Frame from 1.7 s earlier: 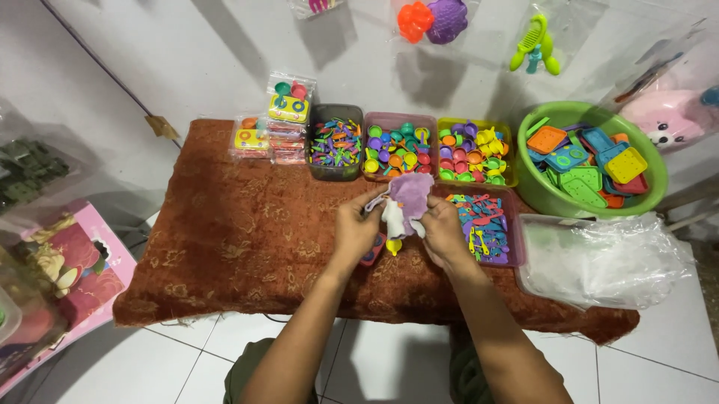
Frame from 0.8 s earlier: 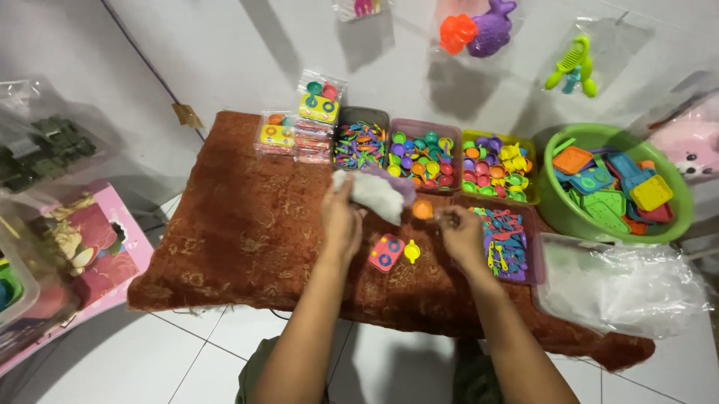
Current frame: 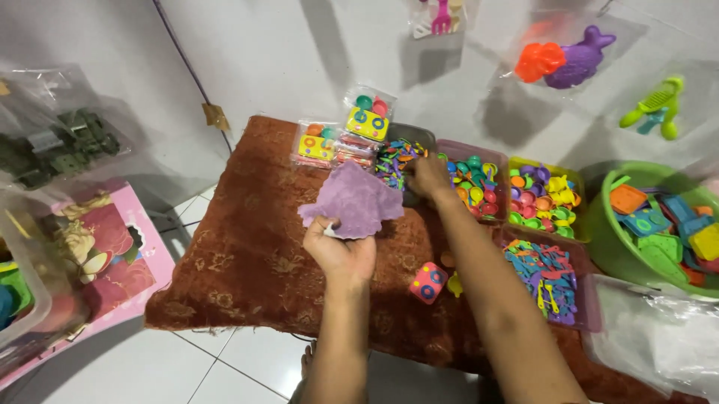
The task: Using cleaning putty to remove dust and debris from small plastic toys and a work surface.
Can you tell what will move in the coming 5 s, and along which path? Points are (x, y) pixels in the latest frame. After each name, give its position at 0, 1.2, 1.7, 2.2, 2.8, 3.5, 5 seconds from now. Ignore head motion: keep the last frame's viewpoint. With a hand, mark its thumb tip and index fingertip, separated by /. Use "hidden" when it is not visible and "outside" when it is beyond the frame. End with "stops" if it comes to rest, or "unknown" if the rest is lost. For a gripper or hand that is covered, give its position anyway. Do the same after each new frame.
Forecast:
purple and white cleaning cloth: (353, 202) (443, 226) (452, 234) (453, 244) (451, 242) (452, 252) (456, 254)
pair of small green toy pieces: hidden (458, 227) (463, 256) hidden hidden (474, 258) (477, 260)
left hand: (333, 222)/(332, 195) (457, 222)/(444, 218) (460, 236)/(462, 244) (452, 228)/(458, 236) (445, 230)/(454, 234) (445, 228)/(457, 232) (449, 233)/(460, 235)
right hand: (410, 180)/(409, 174) (458, 250)/(457, 236) (472, 254)/(462, 247) (467, 267)/(458, 257) (471, 264)/(461, 259) (485, 259)/(473, 255) (486, 259)/(476, 249)

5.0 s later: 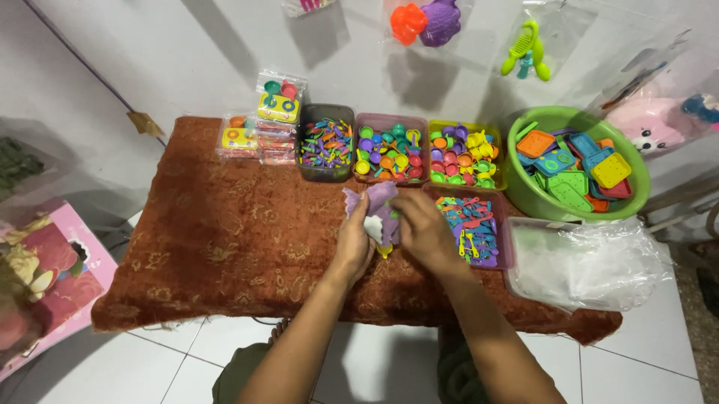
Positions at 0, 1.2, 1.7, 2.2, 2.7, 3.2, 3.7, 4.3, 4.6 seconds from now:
purple and white cleaning cloth: (374, 212) (378, 218) (378, 210) (379, 213) (376, 207) (378, 212) (379, 208) (389, 204) (386, 205)
pair of small green toy pieces: (393, 214) (393, 212) (395, 210) (396, 209) (395, 204) (394, 201) (379, 195) (393, 197) (394, 191)
left hand: (362, 193)/(378, 194) (364, 197)/(379, 202) (370, 196)/(382, 199) (370, 195)/(382, 197) (373, 200)/(381, 203) (373, 202)/(371, 199) (380, 199)/(371, 193) (393, 206)/(390, 202) (393, 205)/(388, 200)
right hand: (403, 212)/(390, 204) (403, 213)/(392, 206) (391, 224)/(379, 218) (405, 209)/(393, 202) (392, 219)/(381, 215) (410, 197)/(412, 180) (425, 175)/(408, 195) (398, 206)/(400, 205) (396, 212)/(401, 213)

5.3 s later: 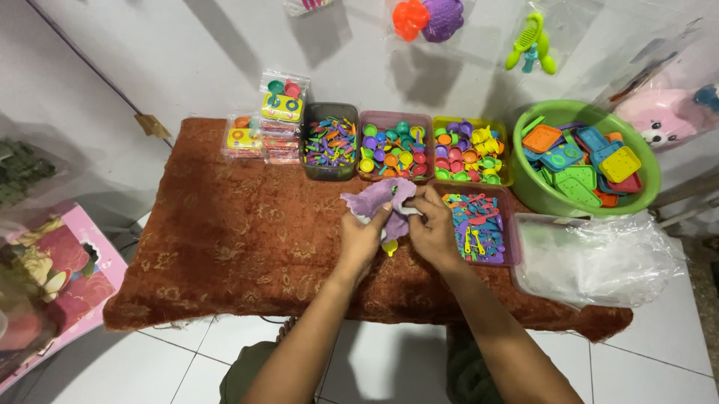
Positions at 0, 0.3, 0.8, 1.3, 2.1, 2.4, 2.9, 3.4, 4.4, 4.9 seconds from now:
purple and white cleaning cloth: (383, 204) (383, 205) (389, 210) (383, 212) (384, 211) (386, 212) (374, 211) (376, 214) (319, 183) (266, 178)
pair of small green toy pieces: (393, 191) (393, 191) (395, 213) (393, 219) (392, 217) (389, 217) (384, 206) (386, 220) (388, 248) (388, 248)
left hand: (393, 204)/(389, 203) (393, 205)/(390, 205) (392, 208)/(391, 213) (388, 209)/(380, 206) (389, 210)/(386, 215) (383, 206)/(383, 208) (375, 206)/(379, 211) (374, 194)/(384, 201) (279, 176)/(291, 168) (253, 190)/(252, 174)
right hand: (413, 213)/(401, 213) (412, 213)/(401, 214) (402, 208)/(402, 210) (401, 210)/(399, 212) (400, 212)/(395, 212) (401, 211)/(398, 209) (389, 217)/(382, 211) (389, 225)/(377, 223) (383, 200)/(383, 194) (320, 142)/(320, 135)

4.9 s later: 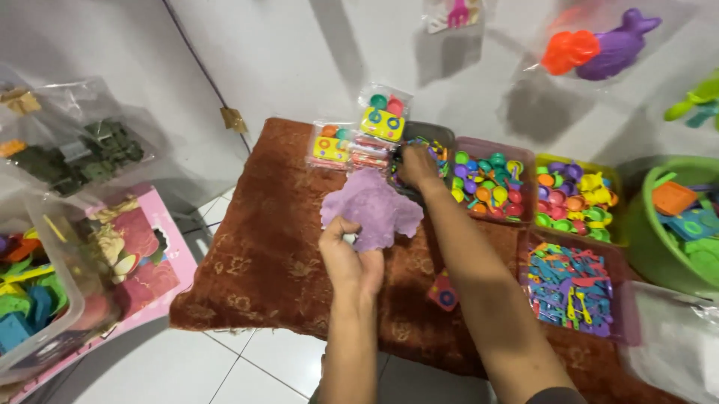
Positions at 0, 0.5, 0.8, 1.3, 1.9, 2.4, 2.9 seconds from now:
purple and white cleaning cloth: (371, 209) (350, 211) (354, 212) (364, 212) (442, 227) (468, 244) (476, 250)
left hand: (358, 222)/(353, 201) (315, 209)/(321, 204) (323, 209)/(330, 202) (338, 207)/(345, 202) (432, 212)/(438, 213) (455, 238)/(469, 237) (465, 250)/(477, 247)
right hand: (400, 164)/(401, 157) (407, 176)/(405, 170) (415, 162)/(409, 161) (419, 159)/(418, 158) (458, 231)/(456, 227) (491, 266)/(481, 261) (501, 269)/(487, 258)

